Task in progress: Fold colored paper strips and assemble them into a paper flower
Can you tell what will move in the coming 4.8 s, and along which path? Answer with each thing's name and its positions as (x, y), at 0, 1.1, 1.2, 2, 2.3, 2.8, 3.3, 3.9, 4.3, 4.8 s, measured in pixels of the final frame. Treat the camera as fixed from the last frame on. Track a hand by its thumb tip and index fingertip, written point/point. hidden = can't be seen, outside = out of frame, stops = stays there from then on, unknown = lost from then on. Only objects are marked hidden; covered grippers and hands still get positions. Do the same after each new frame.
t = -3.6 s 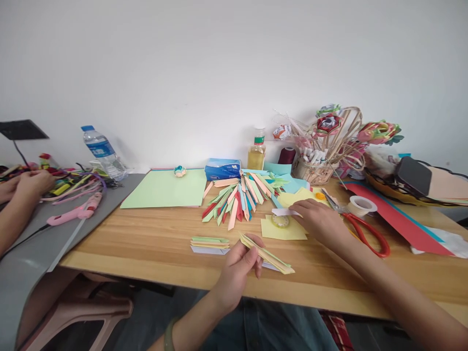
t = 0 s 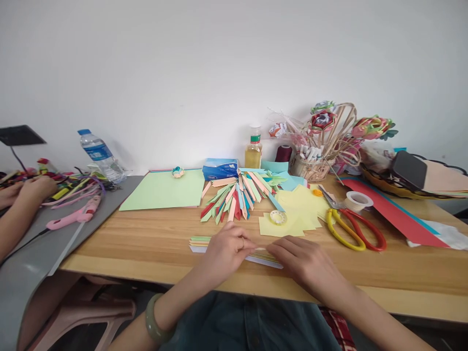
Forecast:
stack of folded paper strips: (260, 249) (265, 235) (265, 234) (272, 263) (275, 267) (273, 264) (271, 250) (273, 252) stops
left hand: (257, 246)/(265, 247) (253, 229)/(258, 226) (254, 225)/(253, 216) (277, 239)/(281, 255) (285, 251)/(287, 262) (282, 249)/(287, 261) (282, 254)/(290, 258) (283, 255)/(290, 257) (284, 257)/(291, 253) (283, 259)/(290, 253)
right hand: (277, 253)/(269, 253) (283, 245)/(273, 239) (284, 244)/(276, 240) (278, 296)/(279, 235) (280, 309)/(275, 234) (291, 264)/(286, 230) (288, 255)/(279, 253) (286, 253)/(278, 260) stops

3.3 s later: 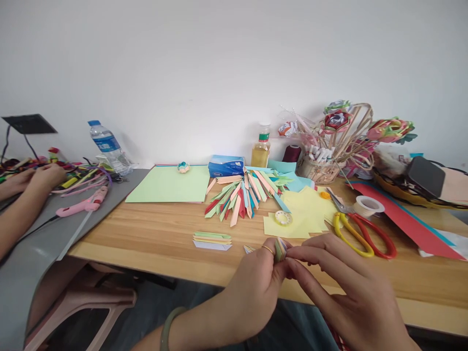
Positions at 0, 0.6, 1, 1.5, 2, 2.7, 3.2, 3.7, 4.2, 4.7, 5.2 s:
stack of folded paper strips: (279, 251) (282, 253) (283, 254) (283, 254) (282, 254) (267, 238) (278, 242) (283, 245) (287, 240) (290, 241) (293, 241)
left hand: (291, 255)/(298, 260) (291, 257)/(298, 259) (292, 259)/(299, 255) (292, 260)/(298, 255) (289, 260)/(297, 258) (266, 226)/(279, 232) (264, 233)/(261, 232) (271, 237)/(264, 236) (274, 233)/(269, 231) (275, 242)/(275, 225) (267, 236)/(280, 228)
right hand: (297, 257)/(288, 255) (296, 255)/(288, 262) (296, 260)/(288, 264) (296, 258)/(288, 263) (291, 259)/(284, 263) (289, 258)/(275, 245) (293, 254)/(288, 237) (311, 251)/(300, 245) (313, 249)/(304, 229) (316, 252)/(319, 231) (318, 249)/(308, 233)

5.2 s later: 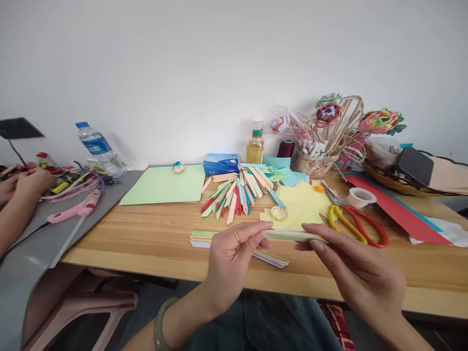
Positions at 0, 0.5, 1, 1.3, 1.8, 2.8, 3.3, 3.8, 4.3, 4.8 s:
stack of folded paper strips: (287, 235) (284, 230) (267, 245) (266, 244) (267, 246) (265, 243) (273, 236) stops
stack of folded paper strips: (270, 257) (270, 257) (270, 257) (270, 257) (269, 254) (266, 248) (276, 246) stops
stack of folded paper strips: (201, 239) (201, 239) (201, 239) (201, 239) (201, 239) (201, 239) (209, 239) (217, 238) (244, 260) (261, 255)
left hand: (261, 232)/(274, 223) (253, 249)/(259, 232) (254, 253)/(256, 256) (252, 246)/(256, 250) (253, 247)/(254, 252) (256, 246)/(260, 241) (201, 239)/(207, 229) (214, 237)/(212, 239) (247, 250)/(256, 264) (268, 249)/(270, 269)
right hand: (311, 242)/(301, 226) (308, 238)/(298, 234) (290, 251)/(281, 250) (285, 249)/(274, 248) (276, 260)/(270, 255) (273, 250)/(268, 246) (278, 244)/(275, 229) (251, 246)/(247, 232) (264, 253)/(254, 251) (268, 266)/(271, 224)

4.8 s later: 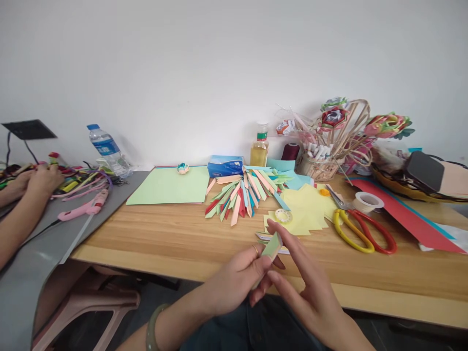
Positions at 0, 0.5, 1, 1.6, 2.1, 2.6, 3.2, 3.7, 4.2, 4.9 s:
stack of folded paper strips: (268, 256) (263, 254) (265, 252) (273, 257) (273, 264) (272, 265) (278, 262) (280, 263) (272, 254) (268, 251)
left hand: (273, 252)/(275, 272) (276, 246)/(269, 272) (282, 240)/(277, 264) (281, 260)/(287, 256) (270, 264)/(274, 261) (269, 265)/(268, 266) (272, 261)/(269, 261) (295, 264)/(293, 268) (283, 247)/(274, 254) (275, 242)/(284, 261)
right hand: (273, 270)/(276, 227) (262, 281)/(274, 224) (260, 271)/(268, 227) (286, 254)/(282, 256) (286, 264)/(279, 264) (285, 265)/(281, 269) (295, 267)/(297, 281) (285, 275)/(284, 290) (280, 277)/(266, 279) (276, 271)/(277, 299)

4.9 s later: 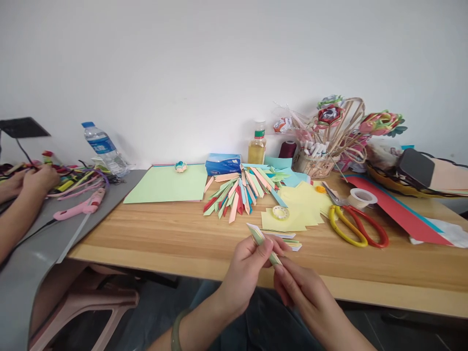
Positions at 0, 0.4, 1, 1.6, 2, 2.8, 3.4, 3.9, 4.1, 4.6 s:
stack of folded paper strips: (282, 235) (282, 235) (282, 235) (282, 235) (282, 235) (270, 205) (258, 193) (252, 195) stops
stack of folded paper strips: (265, 246) (265, 245) (269, 254) (264, 207) (266, 192) (245, 190) (249, 194) (250, 197) (249, 197) (246, 196)
left hand: (272, 236)/(281, 255) (269, 225)/(274, 245) (277, 231)/(276, 249) (278, 210)/(269, 220) (275, 194)/(267, 206) (252, 178)/(253, 188) (250, 182)/(256, 178) (253, 183)/(257, 182) (253, 183)/(260, 184) (247, 182)/(251, 185)
right hand: (273, 265)/(274, 292) (285, 280)/(285, 233) (274, 278)/(269, 227) (284, 209)/(263, 208) (285, 204)/(277, 199) (278, 206)/(275, 210) (260, 188)/(260, 194) (253, 192)/(252, 200) (253, 193)/(252, 198) (267, 207)/(269, 211)

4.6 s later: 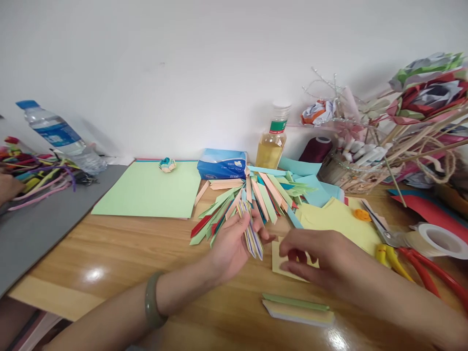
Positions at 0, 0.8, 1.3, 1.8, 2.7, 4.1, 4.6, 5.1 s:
stack of folded paper strips: (298, 310) (298, 256) (256, 226) (258, 221) hidden hidden hidden hidden
stack of folded paper strips: (249, 234) (247, 236) (246, 239) (245, 236) (276, 252) (277, 292) (279, 291) (277, 298)
left hand: (253, 209)/(258, 216) (256, 212)/(259, 222) (253, 213)/(261, 214) (248, 209)/(253, 204) (297, 273)/(283, 282) (258, 294)/(259, 266) (260, 296)/(265, 267) (255, 301)/(260, 286)
right hand: (283, 260)/(286, 268) (316, 277)/(304, 275) (261, 239)/(260, 248) (261, 234)/(259, 243) (292, 275)/(262, 250) (319, 318)/(292, 282) (318, 330)/(295, 282) (319, 328)/(292, 289)

